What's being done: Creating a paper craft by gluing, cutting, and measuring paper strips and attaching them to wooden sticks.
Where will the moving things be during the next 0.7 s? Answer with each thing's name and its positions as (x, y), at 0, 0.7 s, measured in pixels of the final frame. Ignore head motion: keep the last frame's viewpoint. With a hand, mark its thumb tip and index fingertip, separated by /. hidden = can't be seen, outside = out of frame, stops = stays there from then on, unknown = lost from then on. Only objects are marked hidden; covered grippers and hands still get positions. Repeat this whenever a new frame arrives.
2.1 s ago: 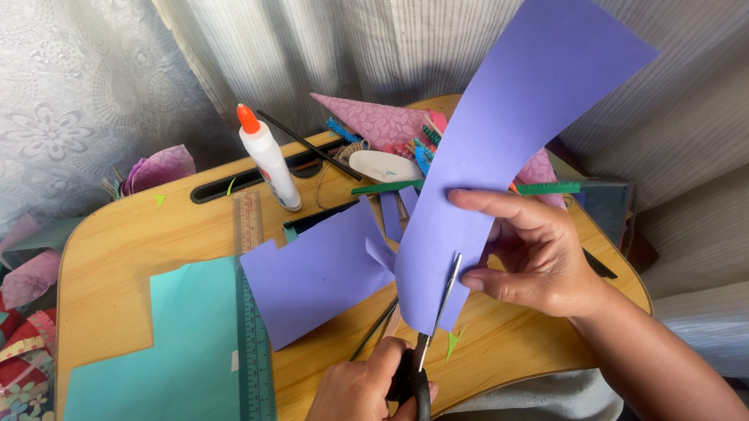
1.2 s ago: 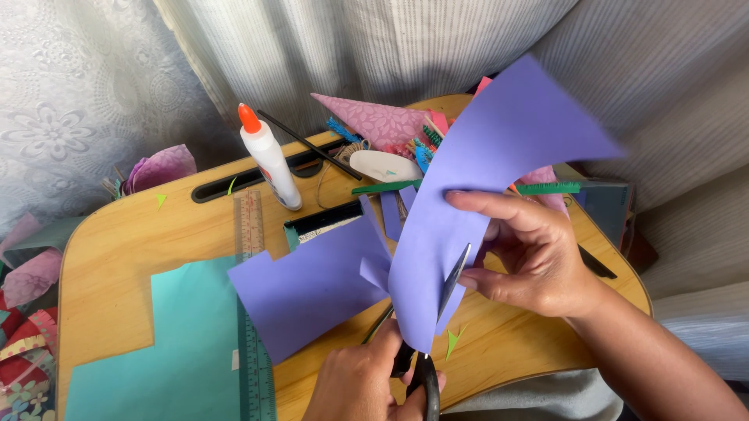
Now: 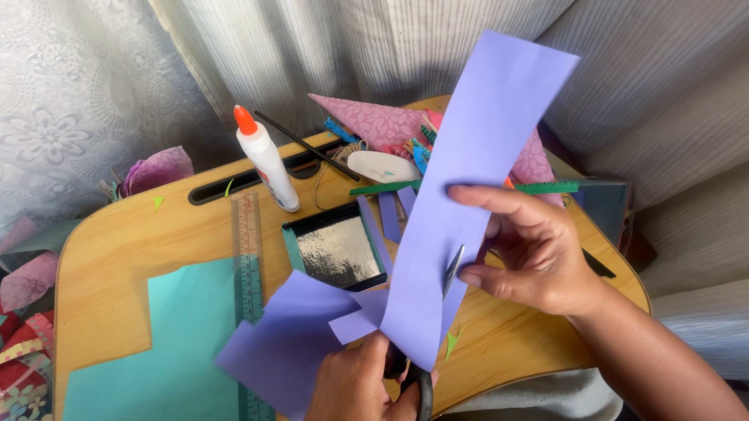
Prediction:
left hand: (427, 379)/(401, 358) (432, 375)/(422, 358)
right hand: (462, 280)/(459, 195) (455, 290)/(446, 205)

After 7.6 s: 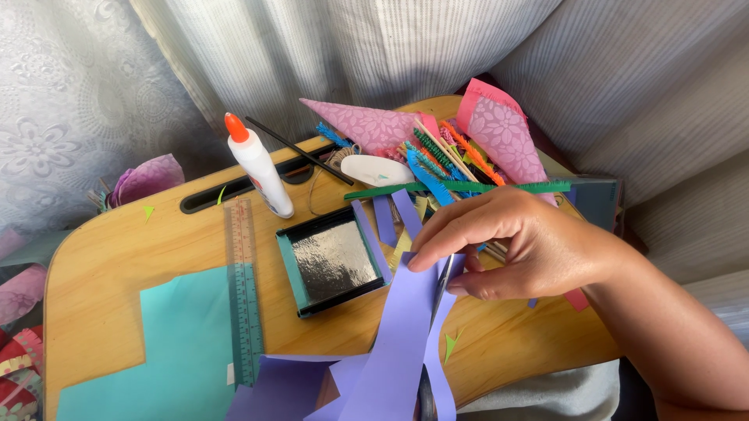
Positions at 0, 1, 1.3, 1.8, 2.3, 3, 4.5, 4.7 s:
black-handled scissors: hidden (360, 347) (137, 368) (98, 325) (149, 273) (111, 298) stops
purple paper sheet: (380, 374) (264, 385) (26, 378) outside (65, 380) stops
long narrow purple paper strip: (435, 357) (413, 345) (285, 392) (286, 371) (428, 303) (385, 299) (333, 400) (387, 396)
flat wooden craft stick: hidden (373, 363) (373, 363) (373, 363) (373, 363) hidden (399, 252) (410, 252)
right hand: (446, 289)/(413, 269) (431, 276)/(376, 223) (283, 307)/(215, 237) (314, 273)/(282, 206) (493, 225)/(462, 169) (404, 264)/(414, 248) (410, 280)/(400, 280) (397, 280)/(397, 284)

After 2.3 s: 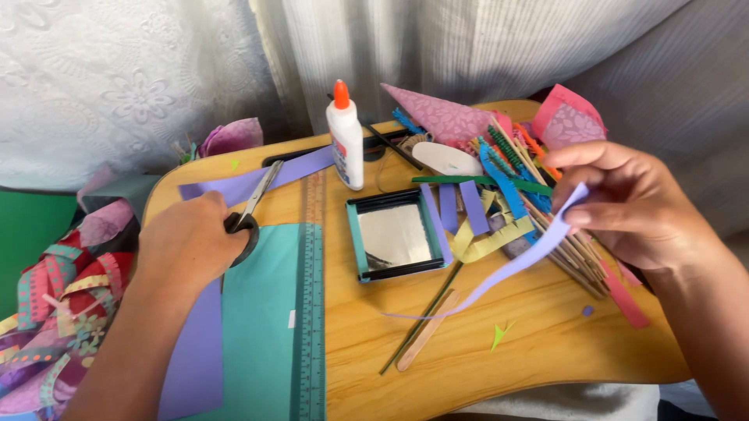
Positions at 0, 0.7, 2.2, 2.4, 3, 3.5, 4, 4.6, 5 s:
black-handled scissors: (248, 212) (280, 201) stops
long narrow purple paper strip: (491, 283) (461, 266) (396, 348) (445, 355) (462, 321) (479, 305) (482, 302) (481, 307) (477, 312)
flat wooden craft stick: (427, 331) hidden (473, 230) (483, 232) (467, 232) (480, 223) (483, 216) (470, 219) (463, 229)
white glue bottle with orange cap: (346, 139) (346, 139) (346, 139) (346, 139) (346, 139) (305, 101) (317, 74) (274, 40) (321, 76)
left hand: (243, 231)/(215, 233) (489, 289)/(477, 294) (421, 256)/(417, 268) (465, 276)/(452, 284) (379, 147)/(311, 109) (326, 102)/(301, 84) (326, 124)/(296, 84) (278, 73)/(250, 18) (328, 78)/(301, 77)
right hand: (571, 219)/(548, 163) (482, 239)/(495, 225) (478, 259)/(469, 257) (465, 256)/(464, 261) (457, 260)/(462, 262) (468, 244)/(465, 260) (471, 235)/(466, 249) (463, 244)/(463, 257) (457, 253)/(458, 264)

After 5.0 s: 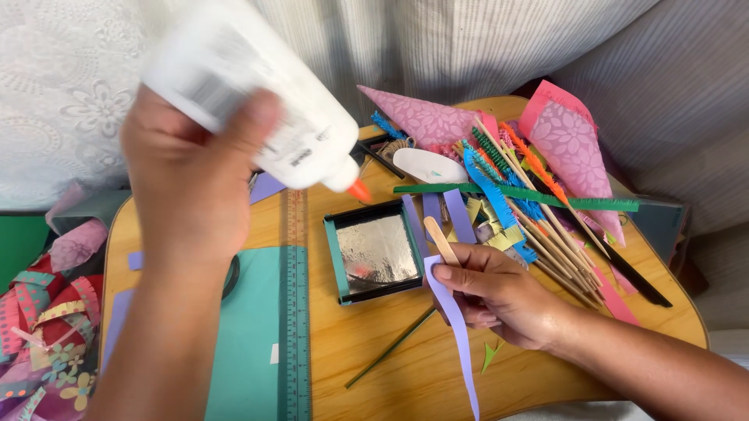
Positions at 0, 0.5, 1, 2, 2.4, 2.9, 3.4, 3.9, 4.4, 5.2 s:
long narrow purple paper strip: (461, 337) (468, 338) (470, 343) (468, 343) (460, 358) (460, 358) (460, 360) (468, 362) (463, 362) (457, 363)
flat wooden craft stick: (444, 247) (445, 250) (443, 252) (444, 252) (443, 278) (442, 281) (444, 279) (450, 269) (448, 275) (447, 267)
white glue bottle with orange cap: (260, 99) (345, 133) (363, 144) (351, 139) (278, 146) (279, 154) (282, 156) (338, 137) (317, 130) (326, 155)
left hand: (272, 100)/(239, 100) (374, 159)/(353, 155) (391, 170)/(363, 137) (377, 164)/(337, 186) (314, 121)/(310, 108) (332, 129)/(323, 116) (326, 129)/(318, 118) (323, 122)/(348, 93) (322, 164)/(330, 156) (342, 181)/(344, 165)
right hand: (439, 273)/(441, 284) (438, 275)/(440, 291) (436, 280)/(441, 295) (435, 277)/(450, 297) (431, 304)/(443, 321) (432, 307)/(441, 325) (433, 304)/(440, 323) (443, 297)/(452, 324) (438, 304)/(445, 320) (437, 296)/(446, 313)

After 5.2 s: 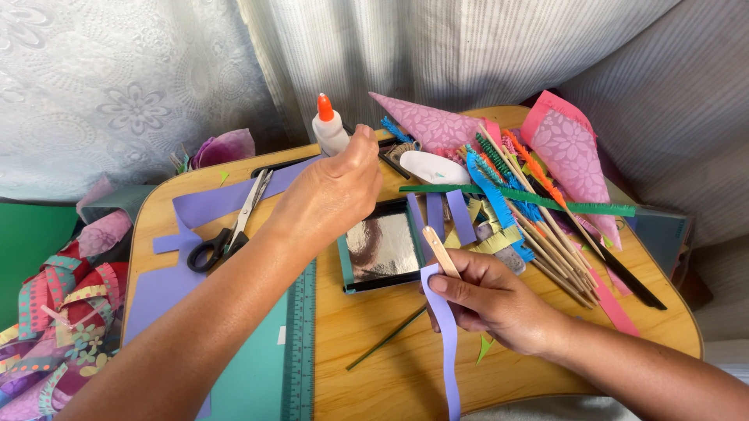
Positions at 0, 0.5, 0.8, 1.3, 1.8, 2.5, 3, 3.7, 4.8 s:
long narrow purple paper strip: (449, 344) (452, 340) (448, 341) (425, 330) (441, 330) (434, 327) (434, 330) (441, 332) (443, 334)
flat wooden craft stick: (444, 256) (447, 251) (447, 250) (409, 260) (427, 272) (423, 272) (423, 275) (425, 279) (422, 292)
left hand: (351, 176)/(353, 161) (359, 186)/(380, 200) (451, 255)/(449, 255) (412, 251)/(413, 249) (424, 277)/(427, 283) (422, 281)/(426, 280) (420, 285)/(426, 257) stops
right hand: (433, 282)/(442, 299) (436, 278)/(439, 291) (434, 276)/(428, 283) (440, 272)/(440, 266) (441, 276)/(432, 250) (442, 281)/(435, 257) (448, 277)/(435, 261) (445, 279)/(433, 267) (446, 282)/(441, 272)

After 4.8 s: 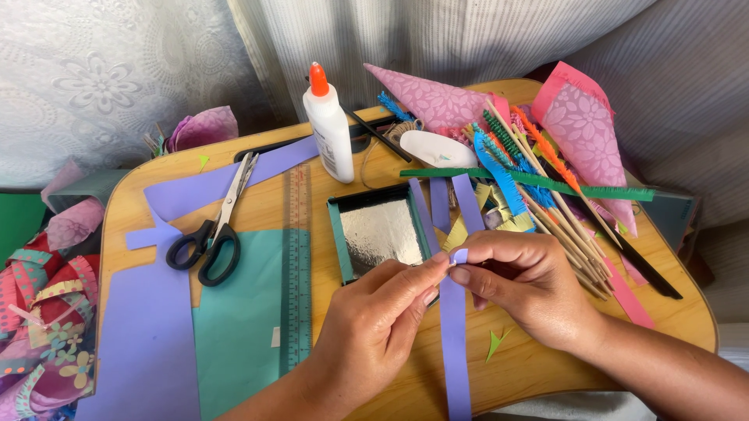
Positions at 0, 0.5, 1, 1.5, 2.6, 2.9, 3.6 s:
flat wooden craft stick: (432, 295) (430, 294) (428, 294) (426, 293) (416, 321) (417, 322) (431, 291)
left hand: (424, 290)/(441, 257) (430, 282)/(443, 259) (436, 281)/(437, 256) (414, 282)/(441, 270) (431, 276)/(437, 272) stops
right hand: (456, 279)/(450, 269) (453, 278)/(444, 269) (451, 280)/(439, 267) (444, 287)/(436, 278) (443, 291)/(441, 282) (443, 291)/(442, 289) (444, 289)/(442, 288)

